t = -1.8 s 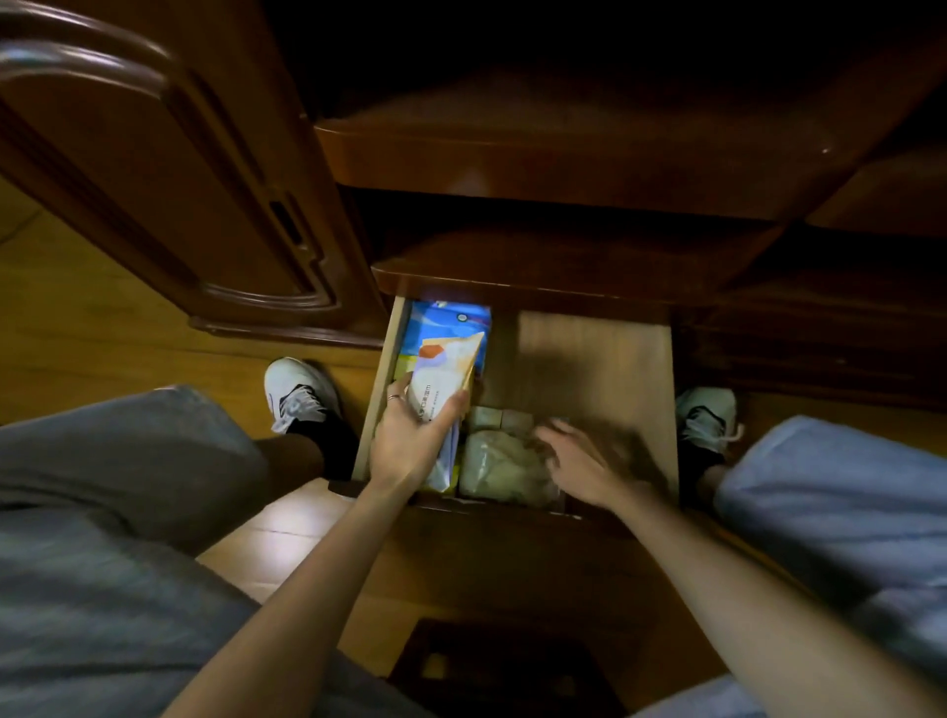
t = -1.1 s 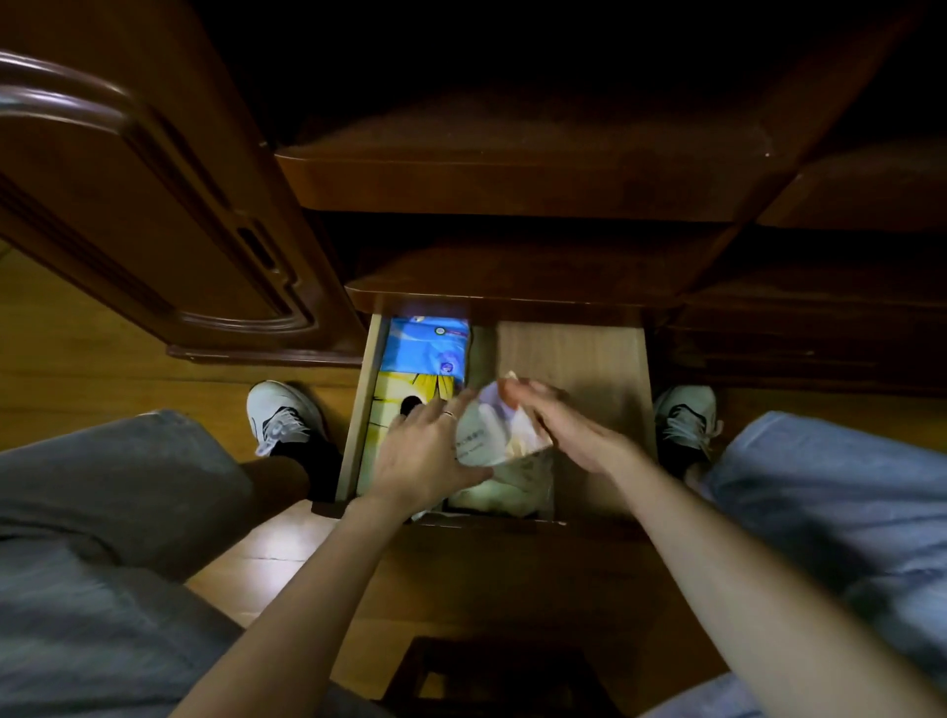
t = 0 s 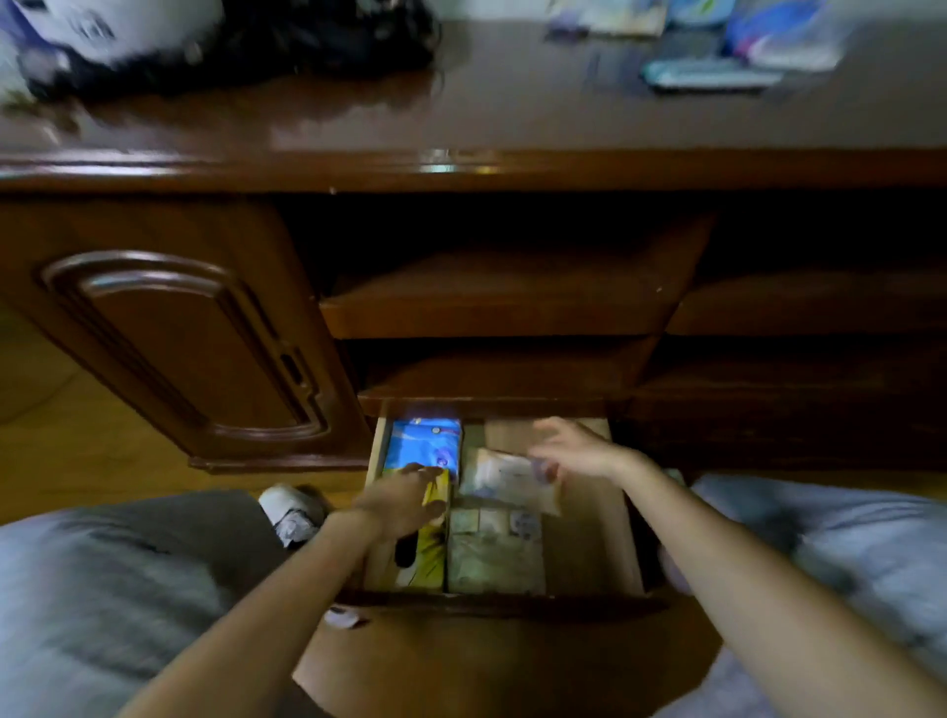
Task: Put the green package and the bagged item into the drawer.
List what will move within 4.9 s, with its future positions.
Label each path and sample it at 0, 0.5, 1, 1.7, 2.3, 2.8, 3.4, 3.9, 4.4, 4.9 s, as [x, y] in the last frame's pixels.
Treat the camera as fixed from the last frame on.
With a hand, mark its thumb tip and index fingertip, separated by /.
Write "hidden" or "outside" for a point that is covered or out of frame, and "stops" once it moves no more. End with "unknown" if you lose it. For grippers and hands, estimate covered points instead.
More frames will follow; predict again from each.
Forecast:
white and orange flat pouch: [607, 18] [607, 18] [607, 18] outside [586, 74] [511, 462] [487, 449] [492, 450] [537, 433] [537, 433]
green and white wipe packet: [710, 74] [710, 74] [702, 53] [535, 39] [490, 73] [442, 416] [429, 487] [449, 477] [517, 469] [514, 474]
left hand: [444, 501]/[440, 464] [569, 63]/[581, 63] [698, 88]/[689, 71] [539, 48]/[510, 21] [508, 93]/[450, 39] [454, 436]/[426, 394] [436, 512]/[415, 472] [451, 501]/[431, 460] [509, 501]/[510, 441] [501, 505]/[501, 457]
right hand: [531, 452]/[538, 429] [723, 48]/[717, 33] [756, 52]/[737, 30] [601, 36]/[614, 39] [575, 130]/[592, 99] [515, 486]/[527, 430] [498, 495]/[496, 448] [494, 506]/[486, 457] [553, 466]/[553, 429] [509, 499]/[510, 486]

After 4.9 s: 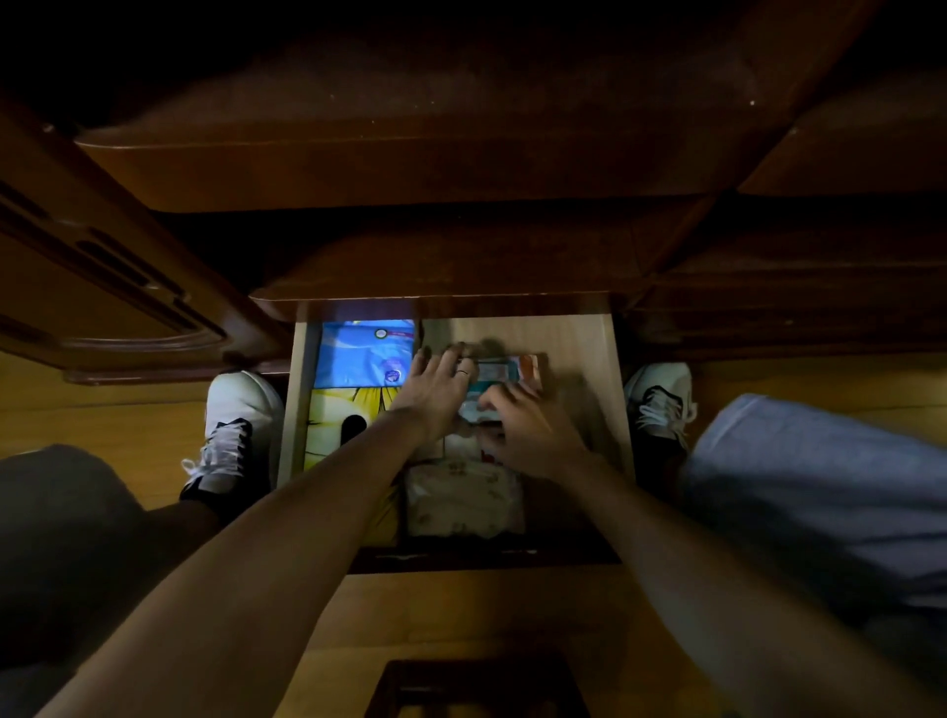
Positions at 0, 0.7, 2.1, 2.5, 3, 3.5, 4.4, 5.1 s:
beige soft tissue pack: [463, 499] [463, 499] [529, 343] stops
white and orange flat pouch: [521, 376] [528, 370] [462, 436] [495, 515] [470, 503] [481, 515] stops
green and white wipe packet: [487, 388] [493, 380] [419, 428] [454, 478] [373, 423] [450, 490] [464, 472] [463, 507]
left hand: [471, 425]/[470, 364] [473, 420]/[487, 339] [412, 482]/[409, 378] [470, 528]/[461, 435] [396, 454]/[373, 392] [428, 512]/[442, 444] [476, 467]/[467, 463] [437, 503]/[453, 448]
right hand: [479, 425]/[481, 407] [477, 449]/[481, 408] [496, 387]/[520, 350] [507, 462]/[499, 439] [506, 478]/[504, 456] [484, 495]/[500, 457] [511, 427]/[502, 405] [514, 362]/[539, 338]

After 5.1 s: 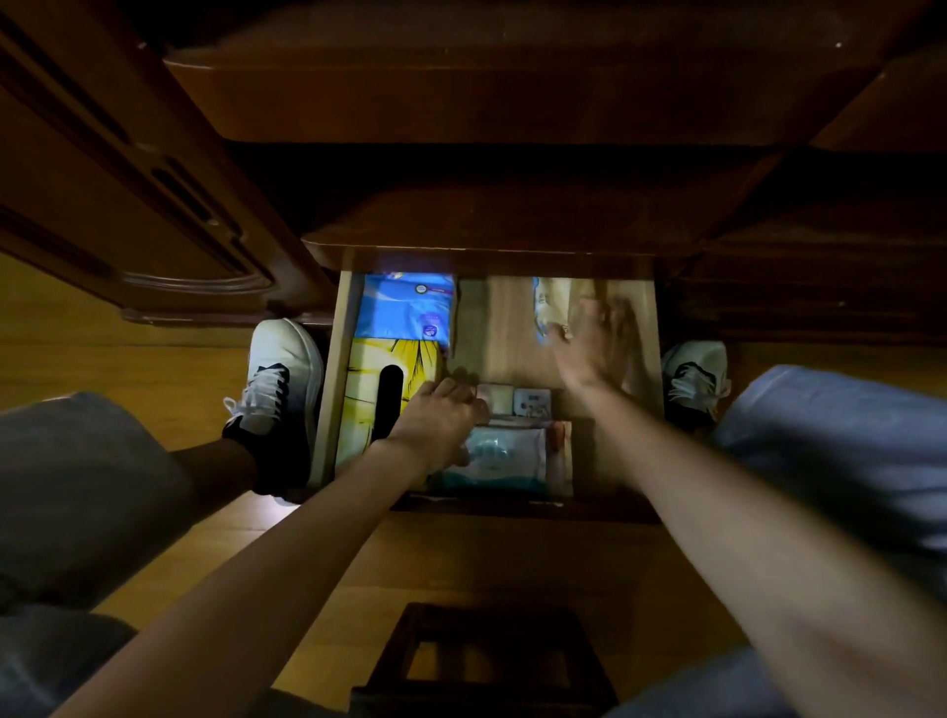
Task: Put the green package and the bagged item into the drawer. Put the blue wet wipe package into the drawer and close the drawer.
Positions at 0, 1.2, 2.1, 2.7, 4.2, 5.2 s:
beige soft tissue pack: [564, 308] [500, 394] hidden hidden hidden hidden
light blue wet wipe package: hidden outside outside outside [369, 363] [398, 343]
blue and purple soft pack: hidden outside outside outside [503, 335] [524, 337]
left hand: [466, 454]/[483, 404] [462, 304]/[476, 278] outside outside [326, 393]/[328, 378] [360, 379]/[363, 368]
right hand: [550, 324]/[576, 302] [610, 281]/[565, 277] outside outside [479, 378]/[481, 364] [517, 341]/[523, 318]

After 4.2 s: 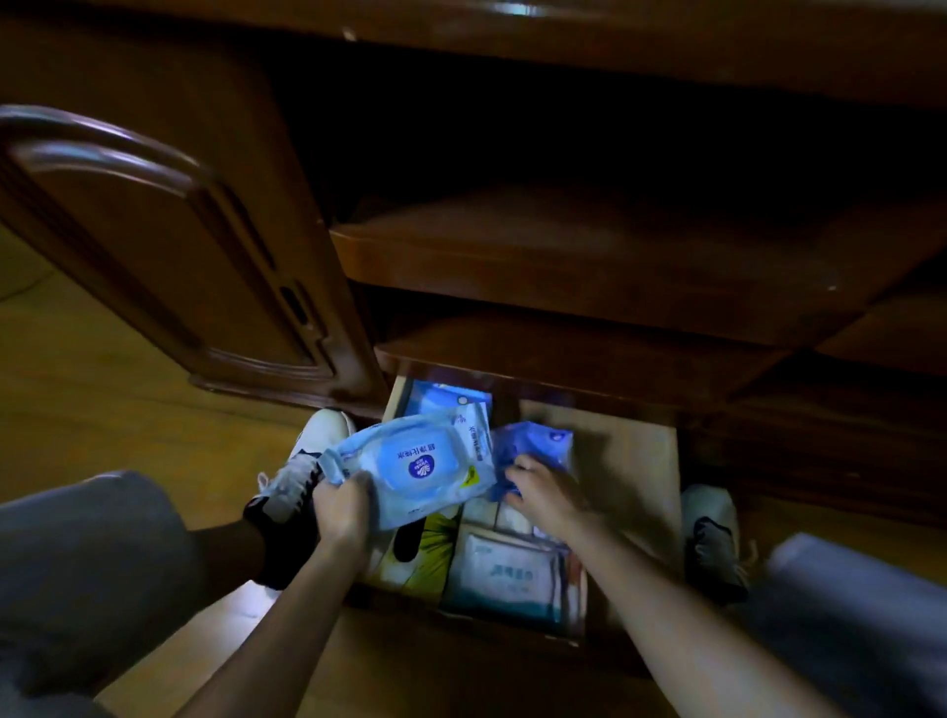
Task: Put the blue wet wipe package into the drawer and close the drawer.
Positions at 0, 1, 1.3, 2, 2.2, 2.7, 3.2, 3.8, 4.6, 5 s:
light blue wet wipe package: [413, 465] [442, 451] [531, 455] [534, 435] [535, 436] [528, 441] stops
blue and purple soft pack: [533, 453] [551, 458] [638, 482] [609, 479] [604, 481] [601, 486] [602, 478] [601, 464] [622, 585] [620, 594]
left hand: [368, 487]/[371, 473] [403, 479]/[405, 468] [504, 488]/[516, 484] [540, 468]/[544, 473] [539, 473]/[540, 473] [515, 477]/[518, 453] [585, 453]/[585, 467] [588, 462]/[568, 450] [605, 571]/[600, 551] [588, 556]/[587, 556]
right hand: [507, 492]/[509, 479] [545, 461]/[553, 440] [618, 468]/[645, 478] [609, 461]/[655, 449] [607, 466]/[655, 445] [610, 476]/[655, 446] [600, 463]/[620, 451] [652, 480]/[684, 440] [625, 600]/[621, 511] [618, 599]/[609, 518]

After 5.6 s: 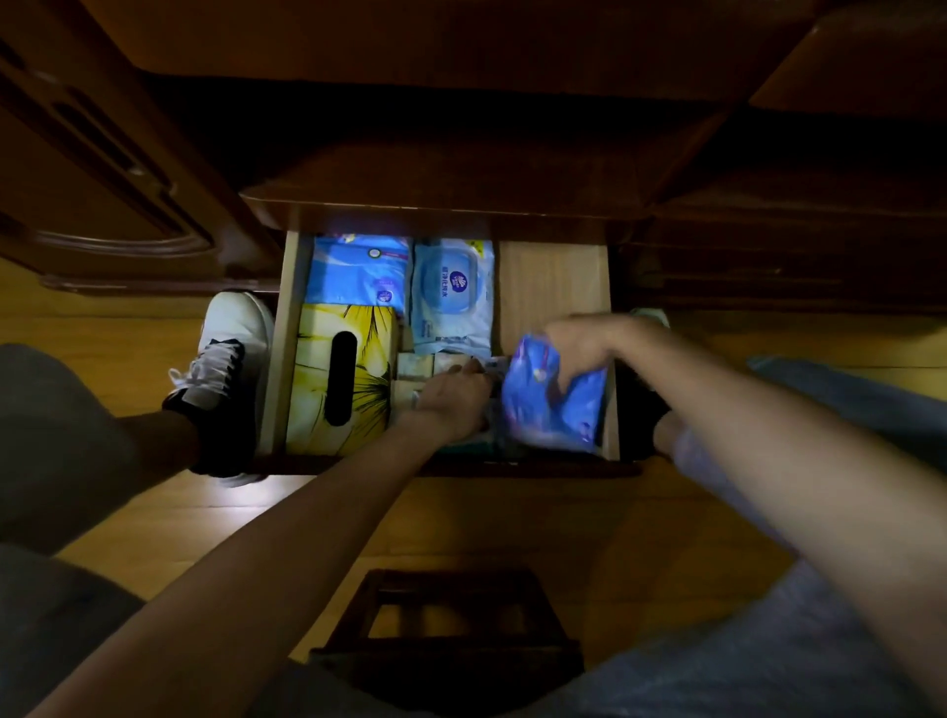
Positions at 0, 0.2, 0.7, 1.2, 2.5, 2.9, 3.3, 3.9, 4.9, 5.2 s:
green and white wipe packet: [466, 438] [466, 438] [466, 438] [466, 438] [466, 438] [466, 438] [466, 438] [466, 438] [450, 267] [440, 272]
blue and purple soft pack: [552, 395] [550, 322] [529, 317] [532, 298] [537, 287] [537, 281] [546, 297] [546, 297] hidden hidden
wooden drawer: [442, 352] [442, 352] [442, 352] [442, 352] [442, 352] [442, 352] [442, 352] [445, 356] [445, 273] [449, 275]
left hand: [486, 418]/[494, 382] [477, 421]/[496, 378] [461, 423]/[465, 378] [500, 362]/[488, 311] [523, 331]/[504, 286] [509, 322]/[508, 294] [445, 407]/[437, 361] [364, 461]/[372, 433] [350, 335]/[341, 292] [350, 336]/[343, 284]
right hand: [553, 400]/[543, 361] [560, 321]/[549, 274] [515, 299]/[521, 245] [551, 262]/[538, 252] [538, 317]/[536, 250] [554, 317]/[542, 245] [506, 402]/[507, 361] [526, 466]/[517, 452] [482, 273]/[490, 262] [435, 282]/[440, 283]

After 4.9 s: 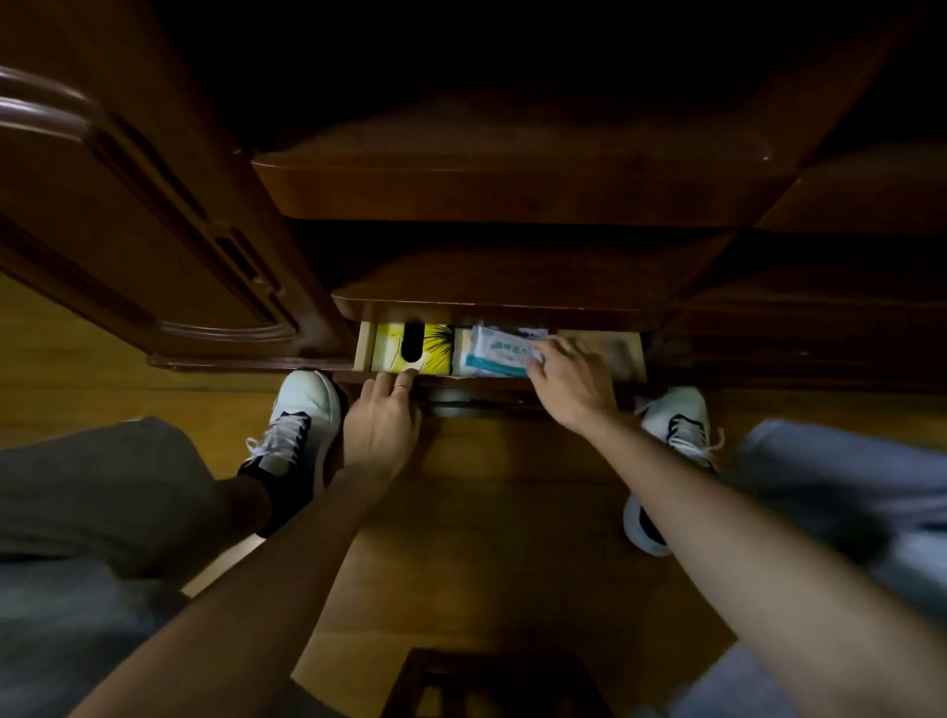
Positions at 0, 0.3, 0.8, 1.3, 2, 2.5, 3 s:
left hand: [413, 412]/[407, 374] [413, 412]/[409, 367] [432, 428]/[417, 399] [444, 381]/[419, 337] [406, 343]/[412, 347] [376, 322]/[408, 320] [389, 321]/[407, 327]
right hand: [530, 358]/[535, 348] [488, 365]/[490, 365] [558, 403]/[565, 423] [556, 358]/[565, 358] [551, 337]/[527, 349] [600, 352]/[602, 349] [611, 354]/[607, 352]

